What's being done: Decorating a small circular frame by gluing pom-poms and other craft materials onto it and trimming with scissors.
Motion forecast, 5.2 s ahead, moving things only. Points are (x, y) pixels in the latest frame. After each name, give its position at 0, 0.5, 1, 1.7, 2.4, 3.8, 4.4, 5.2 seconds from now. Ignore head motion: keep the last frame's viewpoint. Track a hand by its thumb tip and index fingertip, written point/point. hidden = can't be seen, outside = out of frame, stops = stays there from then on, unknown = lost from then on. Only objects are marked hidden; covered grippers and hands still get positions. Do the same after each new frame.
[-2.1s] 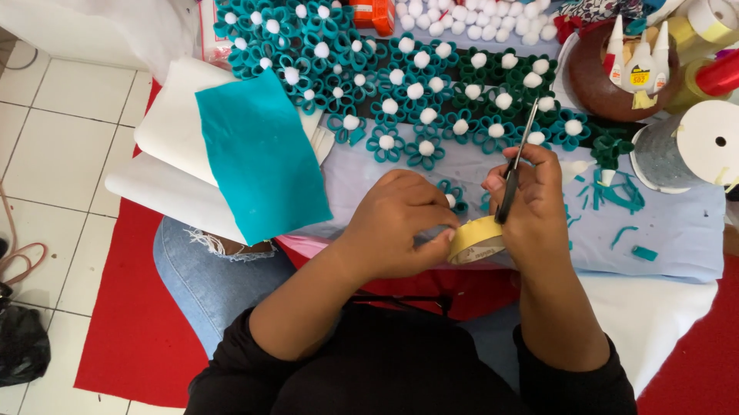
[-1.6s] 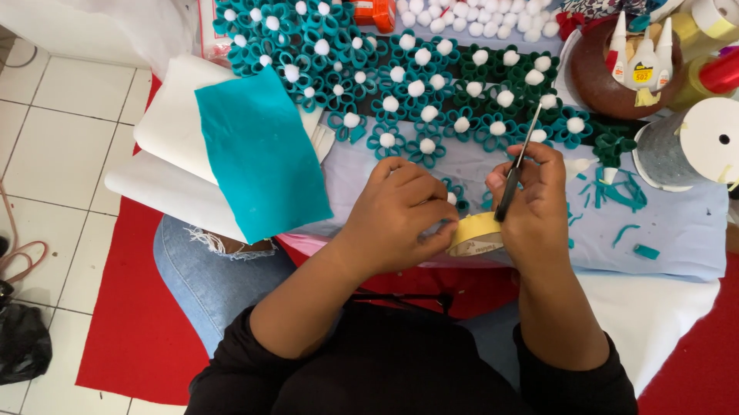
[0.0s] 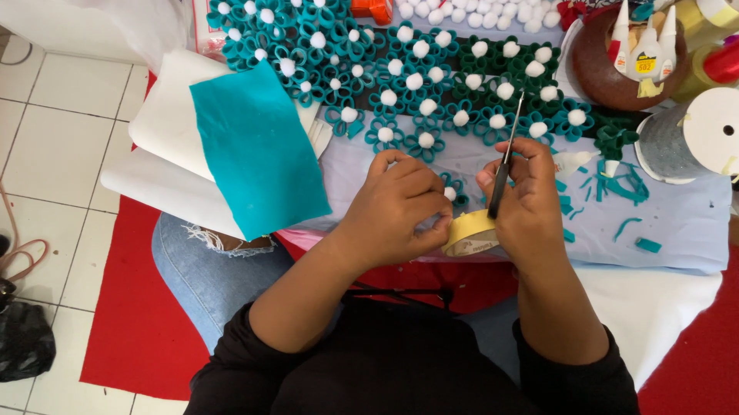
right hand: (480, 172)/(500, 145) (481, 170)/(502, 142) (478, 172)/(498, 144) (484, 168)/(509, 138) (479, 176)/(510, 143) (487, 167)/(517, 140) (476, 169)/(499, 142) (478, 167)/(501, 144)

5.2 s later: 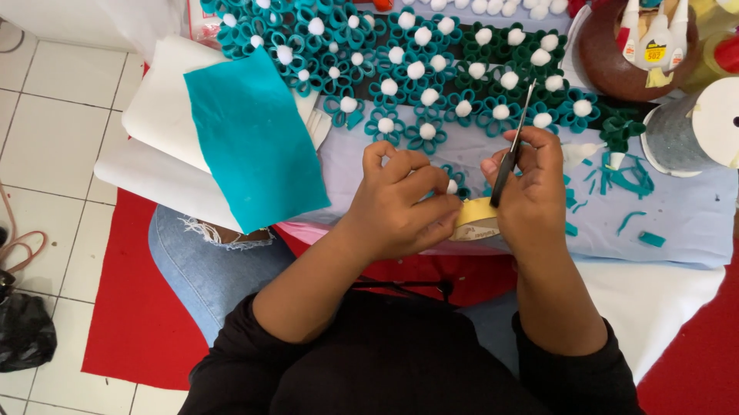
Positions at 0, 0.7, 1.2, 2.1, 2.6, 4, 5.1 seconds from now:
black-handled scissors: (512, 150) (515, 154) (526, 153) (540, 198) (541, 193) (538, 176) (527, 166)
yellow tape roll: (476, 219) (472, 215) (471, 212) (463, 196) (464, 191) (447, 169) (440, 170)
left hand: (461, 199)/(454, 205) (457, 199)/(451, 201) (452, 191)/(459, 190) (464, 239)/(467, 207) (460, 235)/(466, 211) (460, 204)/(456, 182) (456, 190)/(449, 168)
right hand: (484, 159)/(508, 135) (485, 160)/(513, 132) (498, 160)/(528, 130) (492, 222)/(551, 171) (485, 223)/(547, 173) (486, 173)/(553, 167) (480, 183)/(544, 156)

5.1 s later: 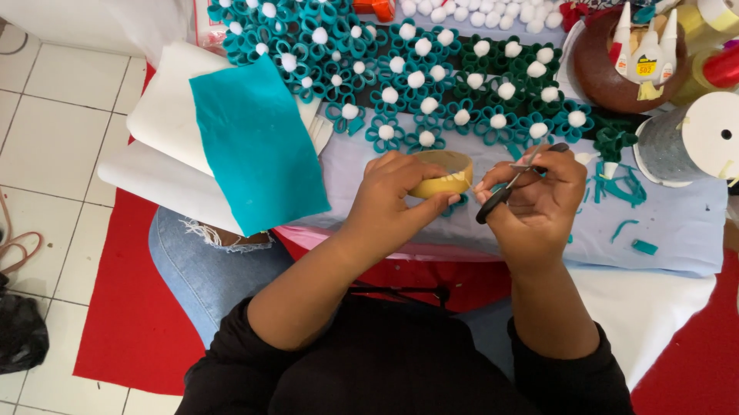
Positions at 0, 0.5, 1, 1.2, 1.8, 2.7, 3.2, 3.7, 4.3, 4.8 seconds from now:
black-handled scissors: (523, 173) (503, 182) (478, 196) (503, 197) (502, 188) (540, 162) (498, 185) (497, 185) (506, 180) (561, 166)
yellow tape roll: (439, 175) (430, 162) (422, 168) (413, 159) (416, 162) (399, 185) (399, 191) (402, 192) (406, 193) (436, 160)
left hand: (454, 195)/(448, 174) (449, 190)/(444, 164) (437, 196)/(426, 173) (435, 196)/(418, 181) (435, 187)/(430, 174) (426, 197)/(426, 190) (430, 196)/(424, 200) (442, 207)/(427, 210) (445, 210)/(433, 208) (454, 206)/(466, 185)
right hand: (477, 189)/(539, 163) (471, 205)/(521, 166) (454, 225)/(496, 179) (466, 227)/(510, 179) (468, 228)/(511, 175) (503, 180)/(563, 148) (466, 206)/(502, 171) (466, 210)/(508, 168) (470, 207)/(516, 162) (527, 179)/(566, 147)

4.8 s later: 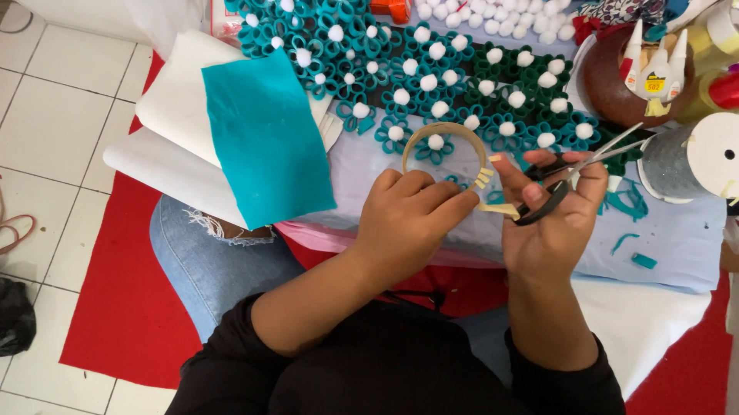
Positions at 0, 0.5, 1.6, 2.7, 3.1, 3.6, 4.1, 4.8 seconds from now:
black-handled scissors: (568, 175) (575, 182) (574, 210) (554, 214) (523, 199) (480, 194) (477, 205) (474, 206)
yellow tape roll: (446, 161) (447, 160) (438, 160) (423, 157) (389, 151) (387, 149) (407, 187) (382, 179)
left hand: (462, 208)/(475, 188) (464, 207)/(477, 189) (465, 204)/(473, 191) (451, 192)/(461, 179) (429, 170)/(436, 156) (410, 167)/(418, 133) (422, 193)/(440, 161) (401, 197)/(421, 147)
right hand: (534, 185)/(574, 157) (520, 198)/(574, 164) (523, 224)/(577, 186) (499, 218)/(574, 190) (458, 212)/(532, 186) (459, 213)/(482, 168) (476, 216)/(472, 178) (484, 223)/(469, 188)

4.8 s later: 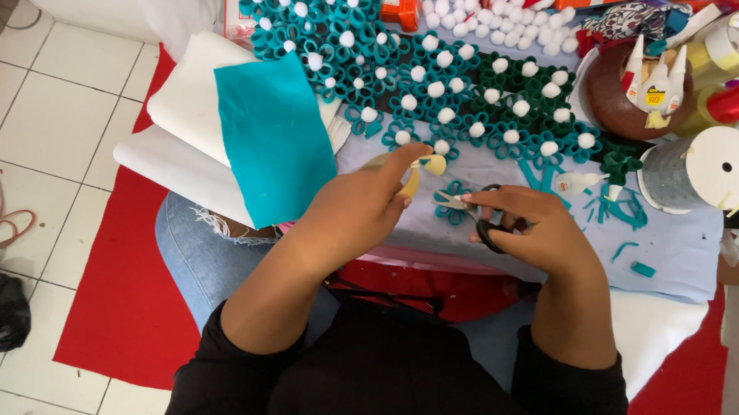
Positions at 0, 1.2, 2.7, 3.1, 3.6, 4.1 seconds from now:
black-handled scissors: (476, 211) (523, 192) (497, 185) (489, 185) (462, 213) (464, 211)
yellow tape roll: (395, 179) (397, 203) stops
piece of yellow tape: (434, 165) (467, 204) (459, 198) (439, 183) (430, 165) (440, 174)
left hand: (407, 200)/(426, 152) (462, 191)/(445, 204) (447, 197)/(453, 190) (431, 185)/(435, 178) (427, 162)/(427, 159) (439, 170)/(437, 168)
right hand: (485, 228)/(471, 193) (477, 193)/(527, 181) (470, 189)/(512, 167) (473, 195)/(504, 161) (452, 231)/(456, 205) (452, 228)/(455, 204)

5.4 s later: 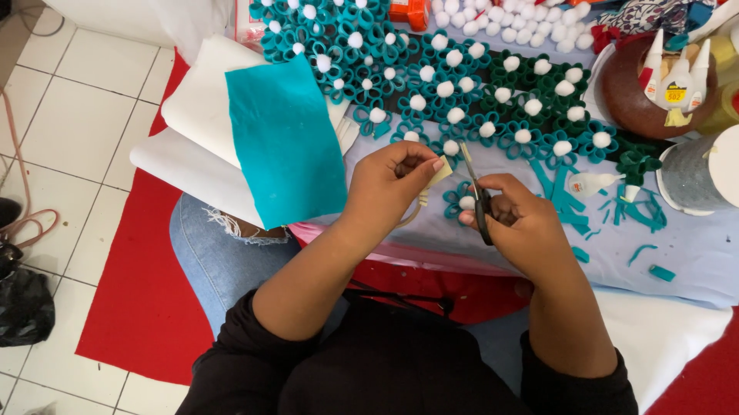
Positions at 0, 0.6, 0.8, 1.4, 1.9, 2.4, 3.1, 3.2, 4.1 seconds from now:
black-handled scissors: (478, 196) (463, 217) (462, 217) (484, 230) (472, 202) (473, 202) (472, 200) (472, 199) (469, 208)
piece of yellow tape: (439, 171) (428, 142) (430, 146) (428, 144) (442, 177) (447, 178) (444, 177) (444, 176) (434, 140)
thin yellow tape strip: (465, 152) (442, 181) (440, 182) (430, 182) (421, 212) (422, 213) (420, 212) (421, 212) hidden
left hand: (438, 166)/(437, 162) (433, 167)/(426, 130) (436, 171)/(432, 133) (428, 158)/(426, 132) (438, 170)/(441, 163) (441, 173)/(444, 166) (440, 172)/(442, 165) (440, 172)/(442, 165) (427, 151)/(433, 132)
right hand: (463, 216)/(474, 188) (454, 242)/(458, 208) (454, 241)/(456, 208) (463, 257)/(462, 217) (464, 226)/(471, 192) (464, 227)/(473, 193) (463, 224)/(471, 193) (463, 223)/(471, 193) (463, 235)/(467, 196)

